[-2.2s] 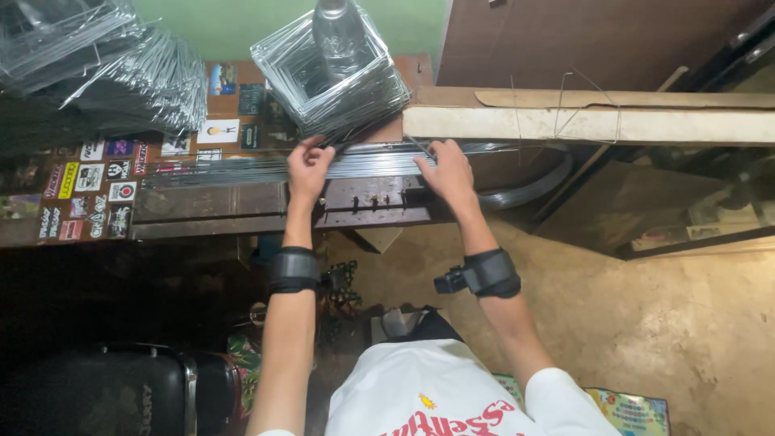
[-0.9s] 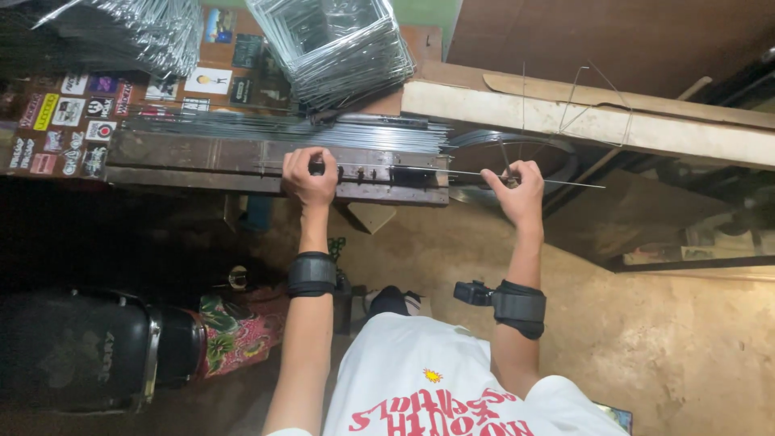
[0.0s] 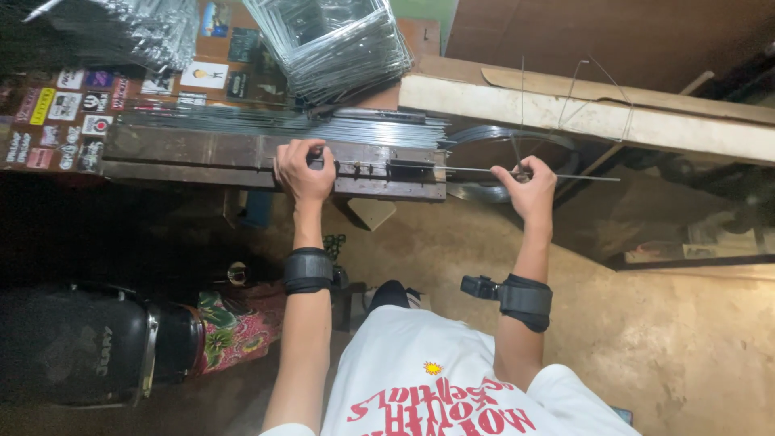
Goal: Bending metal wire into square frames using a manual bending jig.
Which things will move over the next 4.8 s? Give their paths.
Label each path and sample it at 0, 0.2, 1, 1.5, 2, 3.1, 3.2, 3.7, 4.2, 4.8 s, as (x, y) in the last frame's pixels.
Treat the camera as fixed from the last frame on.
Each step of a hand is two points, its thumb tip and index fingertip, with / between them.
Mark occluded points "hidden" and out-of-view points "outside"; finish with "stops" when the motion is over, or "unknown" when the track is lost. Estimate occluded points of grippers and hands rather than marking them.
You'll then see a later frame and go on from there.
thin metal wire: (446, 168) (435, 167) (422, 169) (420, 168) (423, 167) (430, 168) (428, 168) (428, 167) (429, 169) (434, 169)
metal bending lever tool: (519, 165) (500, 167) (489, 167) (496, 166) (500, 149) (482, 134) (478, 133) (458, 133) (448, 137) (462, 138)
left hand: (325, 148)/(323, 147) (330, 151)/(328, 148) (331, 155)/(296, 118) (324, 154)/(303, 124) (326, 153)/(307, 124) (332, 155)/(303, 134) (333, 154)/(302, 133) (333, 153)/(305, 135) (334, 153)/(309, 138) (335, 152)/(317, 137)
right hand: (495, 169)/(519, 177) (481, 169)/(502, 177) (469, 171)/(482, 167) (493, 164)/(495, 159) (489, 153)/(495, 145) (456, 158)/(476, 147) (456, 158)/(475, 146) (452, 157)/(460, 134) (447, 156)/(444, 130) (454, 157)/(466, 138)

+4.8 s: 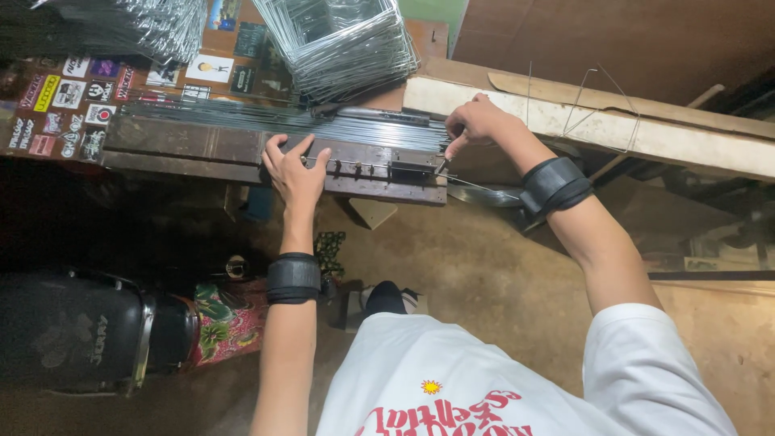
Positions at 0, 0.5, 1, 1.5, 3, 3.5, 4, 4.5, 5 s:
metal bending lever tool: (458, 143) (470, 147) (473, 155) (481, 169) (471, 197) (470, 197) (473, 195) (475, 189) (478, 183)
right hand: (449, 162)/(462, 143) (452, 165)/(470, 150) (453, 166)/(476, 163) (458, 173)/(478, 174) (451, 187)/(469, 200) (451, 187)/(466, 201) (453, 186)/(468, 197) (455, 184)/(469, 187) (454, 180)/(470, 180)

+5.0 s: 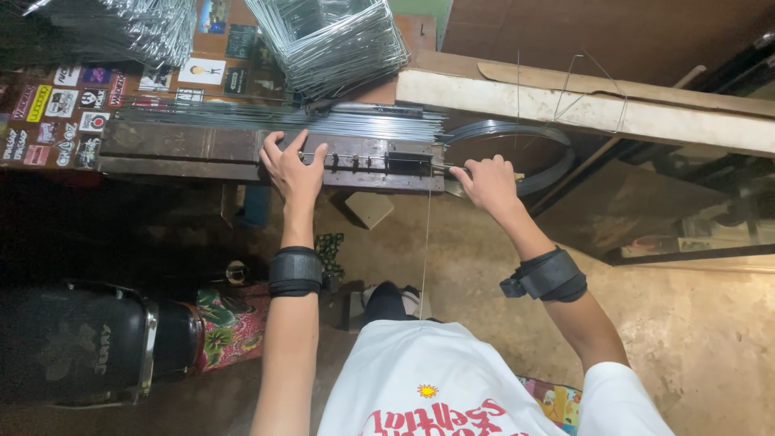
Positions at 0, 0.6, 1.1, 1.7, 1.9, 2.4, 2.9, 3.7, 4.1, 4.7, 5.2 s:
thin metal wire: (429, 163) (428, 165) (428, 166) (428, 165) (430, 165) (426, 166) (428, 166) (431, 164) (430, 166) (440, 150) (439, 164)
metal bending lever tool: (477, 172) (470, 186) (469, 189) (479, 184) (455, 203) (440, 210) (434, 209) (436, 211) (435, 215) (450, 209) (465, 177)
left hand: (325, 148)/(305, 134) (325, 148)/(304, 134) (324, 148)/(303, 135) (324, 148)/(303, 133) (324, 149)/(304, 134) (321, 149)/(300, 134) (323, 150)/(301, 135) (324, 150)/(304, 135) (325, 150)/(304, 134) (332, 148)/(324, 156) (330, 178)/(326, 169)
right hand: (453, 170)/(469, 171) (448, 176)/(464, 190) (448, 177)/(461, 191) (452, 186)/(470, 187) (430, 204)/(451, 207) (420, 220)/(440, 214) (421, 220)/(435, 212) (425, 215)/(434, 209) (415, 222)/(431, 212) (430, 206)/(432, 191) (459, 163)/(448, 150)

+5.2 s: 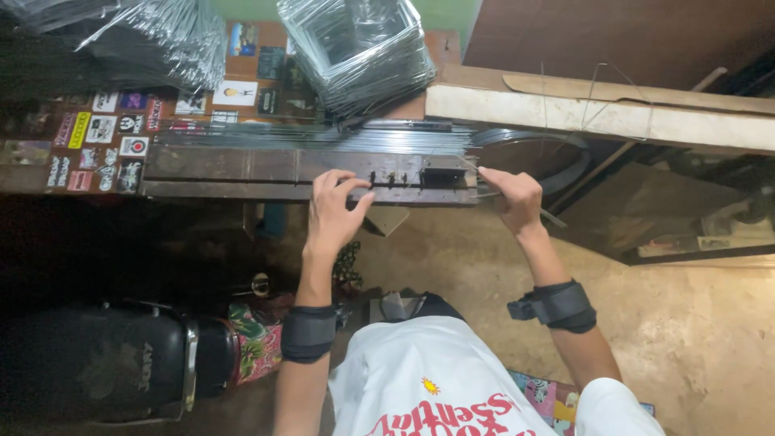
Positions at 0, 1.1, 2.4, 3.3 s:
thin metal wire: (475, 179) (410, 165) stops
metal bending lever tool: (501, 191) (490, 181) (514, 173) (505, 138)
left hand: (371, 196)/(366, 187) (408, 182)/(407, 164) (401, 166)/(412, 164) (404, 176)/(410, 166)
right hand: (494, 178)/(485, 166) (485, 174)/(469, 164) (492, 163)/(496, 148) (484, 160)/(505, 145)

